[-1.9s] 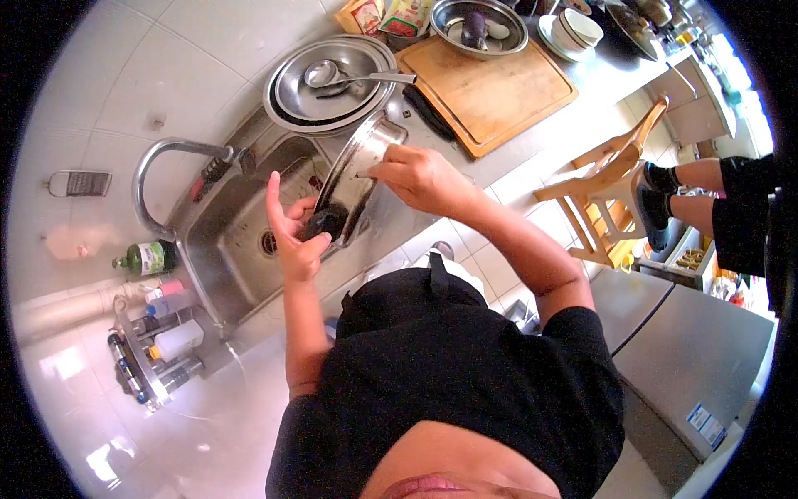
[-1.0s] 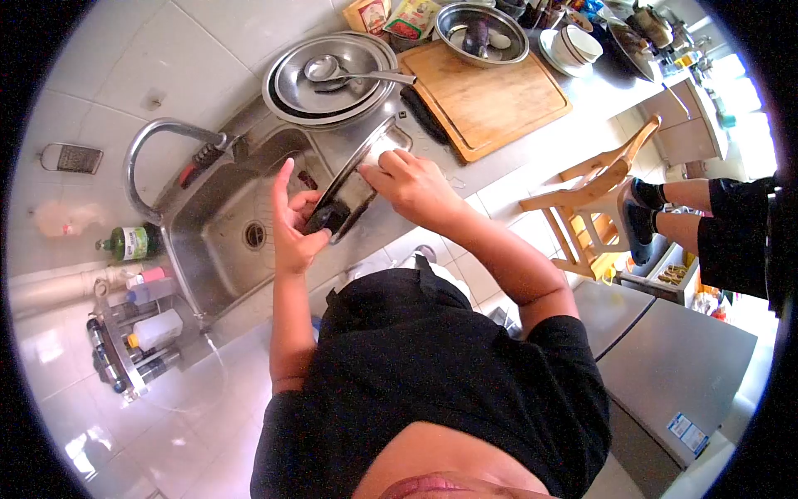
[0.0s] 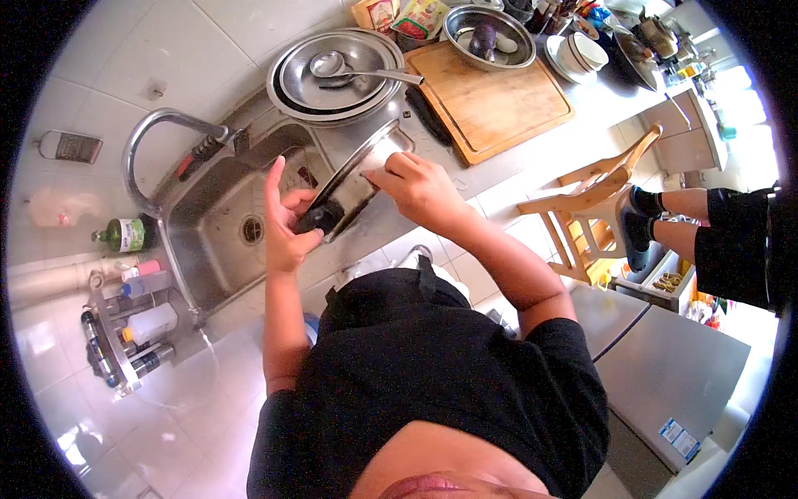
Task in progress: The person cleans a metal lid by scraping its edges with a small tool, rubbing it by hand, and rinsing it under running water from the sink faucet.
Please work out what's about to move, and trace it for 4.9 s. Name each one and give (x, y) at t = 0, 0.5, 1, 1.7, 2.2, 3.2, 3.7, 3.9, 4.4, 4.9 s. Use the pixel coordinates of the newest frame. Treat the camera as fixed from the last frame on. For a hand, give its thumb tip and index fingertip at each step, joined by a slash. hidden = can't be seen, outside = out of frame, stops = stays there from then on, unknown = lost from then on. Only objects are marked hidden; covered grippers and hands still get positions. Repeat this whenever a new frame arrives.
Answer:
steel pot-shaped lid with black handle: (355, 181) (357, 183) (358, 178) (361, 179) (361, 179) (360, 172) (360, 161) stops
left hand: (319, 230)/(281, 159) (323, 231)/(287, 161) (318, 229)/(279, 160) (325, 229)/(288, 159) (320, 228)/(288, 158) (325, 222)/(292, 153) (325, 217)/(294, 147) stops
right hand: (391, 189)/(368, 174) (391, 186)/(370, 171) (401, 202)/(377, 185) (390, 201)/(369, 183) (399, 204)/(377, 187) (388, 199)/(366, 178) (378, 190)/(357, 172) (388, 194)/(365, 174) (401, 196)/(376, 177) (391, 203)/(371, 188)

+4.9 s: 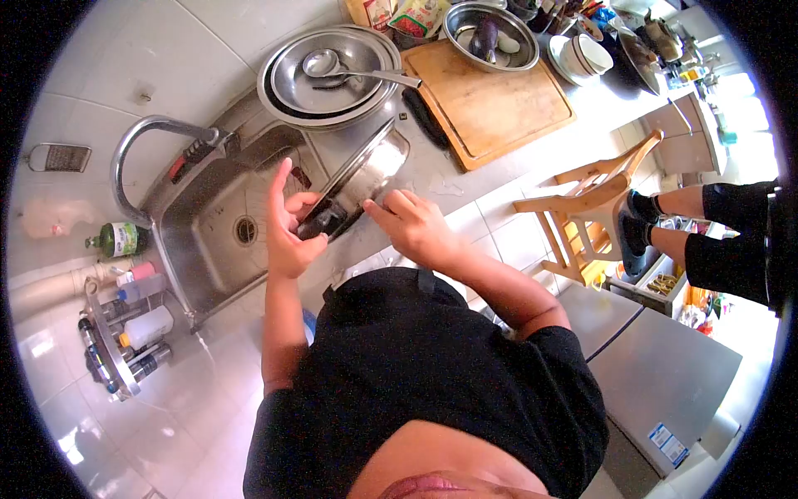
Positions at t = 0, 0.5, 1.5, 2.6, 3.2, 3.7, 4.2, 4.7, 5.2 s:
steel pot-shaped lid with black handle: (358, 180) (359, 174) (379, 178) (369, 189) (367, 193) (367, 198) (367, 199) (359, 198) (288, 215)
small thin metal scraping tool: hidden hidden hidden hidden hidden (389, 178) (383, 179) (378, 181) (357, 157)
left hand: (321, 232)/(285, 161) (329, 233)/(286, 168) (358, 239)/(314, 177) (350, 245)/(305, 187) (348, 251)/(305, 196) (344, 257)/(301, 202) (342, 260)/(298, 206) (335, 258)/(291, 204) (261, 292)/(207, 253)
right hand: (386, 221)/(365, 205) (390, 218)/(376, 197) (398, 213)/(397, 184) (397, 198)/(398, 192) (399, 182)/(402, 176) (396, 201)/(397, 196) (400, 169)/(399, 162) (390, 203)/(389, 197) (348, 154)/(343, 142)

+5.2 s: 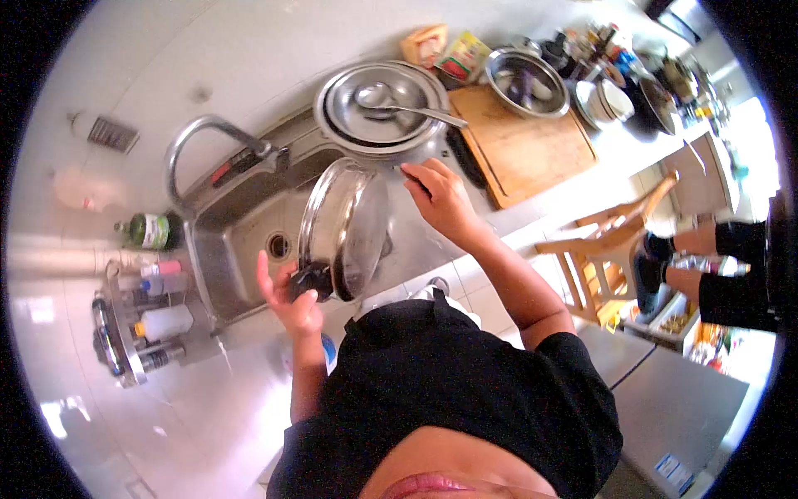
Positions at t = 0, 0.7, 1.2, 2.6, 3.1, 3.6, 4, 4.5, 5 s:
steel pot-shaped lid with black handle: (345, 228) (205, 257) (205, 237) (203, 238) (211, 265) (262, 277) (386, 257) (437, 238) (446, 241)
small thin metal scraping tool: (418, 183) (284, 194) (231, 202) (287, 168) (299, 206) (355, 255) (397, 291) (434, 272) (468, 254)
metal faucet lever: (282, 160) (280, 164) (254, 167) (281, 160) stops
left hand: (311, 297)/(260, 253) (202, 281)/(172, 266) (202, 254)/(176, 238) (202, 260)/(176, 238) (191, 297)/(177, 287) (238, 333)/(215, 302) (349, 302)/(316, 260) (407, 247)/(386, 198) (434, 236)/(407, 183)
right hand: (409, 180)/(406, 169) (295, 164)/(298, 164) (241, 202)/(236, 198) (282, 154)/(280, 156) (293, 197)/(294, 202) (365, 262)/(354, 253) (425, 297)/(408, 292) (453, 285)/(443, 263) (477, 266)/(472, 253)

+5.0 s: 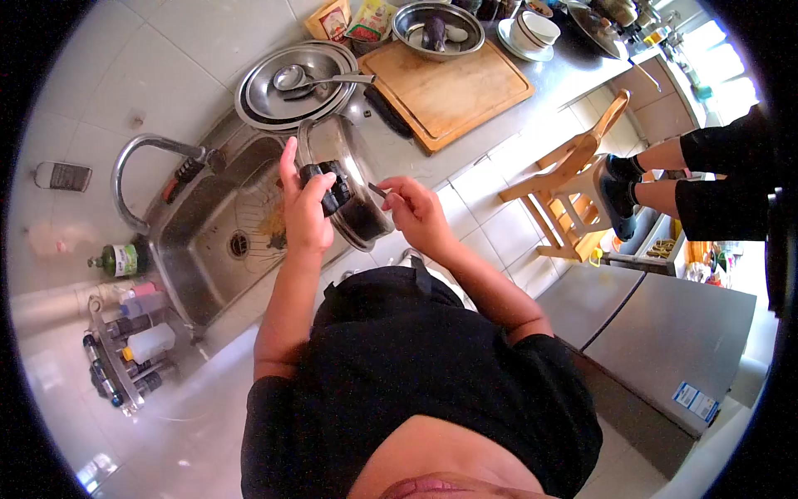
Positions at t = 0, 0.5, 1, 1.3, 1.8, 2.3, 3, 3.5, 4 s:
steel pot-shaped lid with black handle: (347, 181) (351, 176) (336, 174) (333, 172) (328, 171) (331, 168) (334, 166) stops
small thin metal scraping tool: (378, 191) (386, 187) (347, 211) (347, 207) (344, 204) (341, 201) (347, 207) (351, 211) (386, 198)
left hand: (329, 177)/(298, 138) (340, 164)/(304, 129) (315, 159)/(286, 133) (314, 154)/(284, 130) (307, 155)/(277, 131) (309, 149)/(278, 126) (316, 149)/(283, 124) (311, 148)/(276, 127) (317, 157)/(281, 132)
right hand: (391, 201)/(380, 189) (390, 189)/(386, 185) (367, 230)/(351, 218) (363, 228)/(347, 214) (348, 219)/(335, 202) (359, 222)/(344, 207) (355, 213)/(338, 195) (369, 231)/(354, 216) (368, 200)/(358, 188)

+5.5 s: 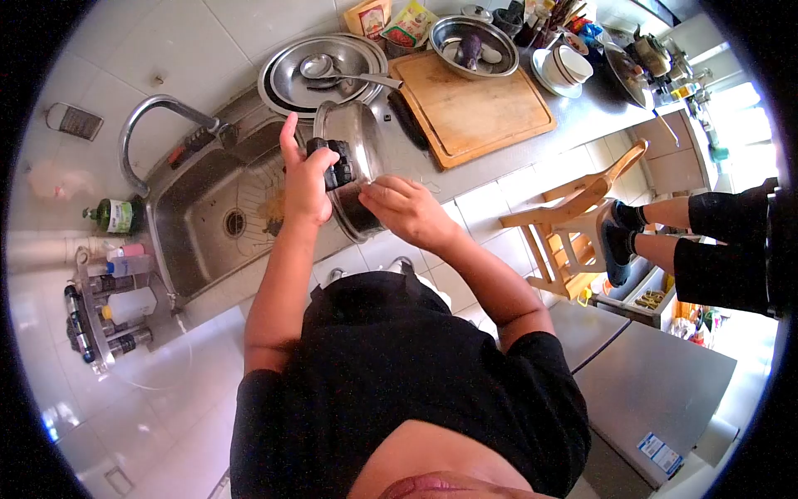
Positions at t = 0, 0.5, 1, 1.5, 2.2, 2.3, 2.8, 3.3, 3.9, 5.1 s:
small thin metal scraping tool: hidden hidden hidden (383, 196) (391, 173) (393, 186) (386, 167) (388, 187) (388, 209) (363, 227)
left hand: (333, 153)/(301, 115) (333, 156)/(300, 116) (334, 154)/(299, 116) (335, 152)/(300, 113) (332, 154)/(296, 116) (328, 154)/(293, 116) (325, 157)/(293, 116) (312, 162)/(280, 123) (312, 161)/(280, 125) (333, 157)/(298, 122)
right hand: (380, 213)/(363, 195) (373, 185)/(366, 177) (379, 180)/(378, 178) (374, 197)/(370, 191) (374, 178)/(371, 175) (375, 188)/(371, 185) (367, 172)/(363, 169) (364, 187)/(361, 184) (368, 210)/(365, 207) (355, 218)/(349, 211)

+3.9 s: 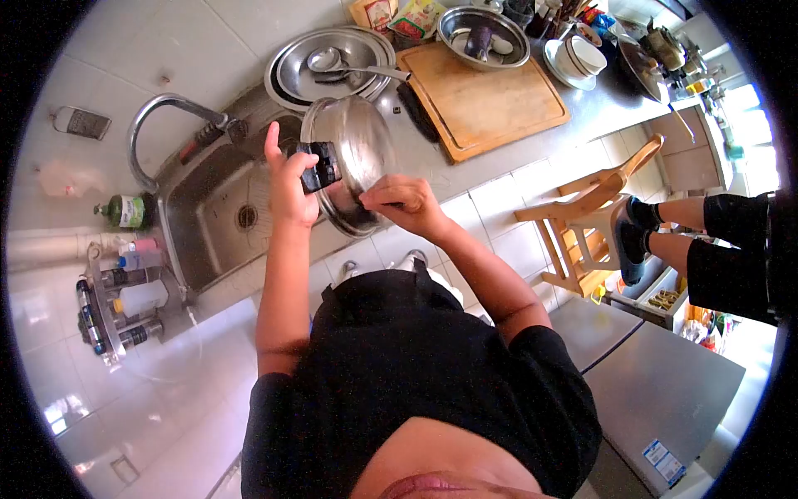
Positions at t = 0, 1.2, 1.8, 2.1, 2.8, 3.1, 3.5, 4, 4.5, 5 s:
steel pot-shaped lid with black handle: (348, 163) (356, 158) (359, 159) (361, 160) (362, 160) (365, 159) (363, 157) (365, 154) stops
small thin metal scraping tool: (391, 205) (366, 223) hidden hidden hidden hidden hidden hidden hidden hidden
left hand: (314, 156)/(281, 121) (334, 153)/(300, 117) (330, 153)/(298, 118) (329, 153)/(295, 119) (326, 156)/(293, 123) (327, 154)/(295, 121) (328, 155)/(297, 121) (333, 152)/(302, 117) (333, 152)/(302, 116) (343, 151)/(312, 114)
right hand: (372, 205)/(368, 202) (359, 213)/(352, 207) (368, 218)/(360, 212) (375, 229)/(367, 224) (373, 224)/(369, 222) (369, 223)/(367, 219) (374, 220)/(366, 214) (376, 218)/(364, 209) (380, 222)/(373, 216) (384, 216)/(371, 203)

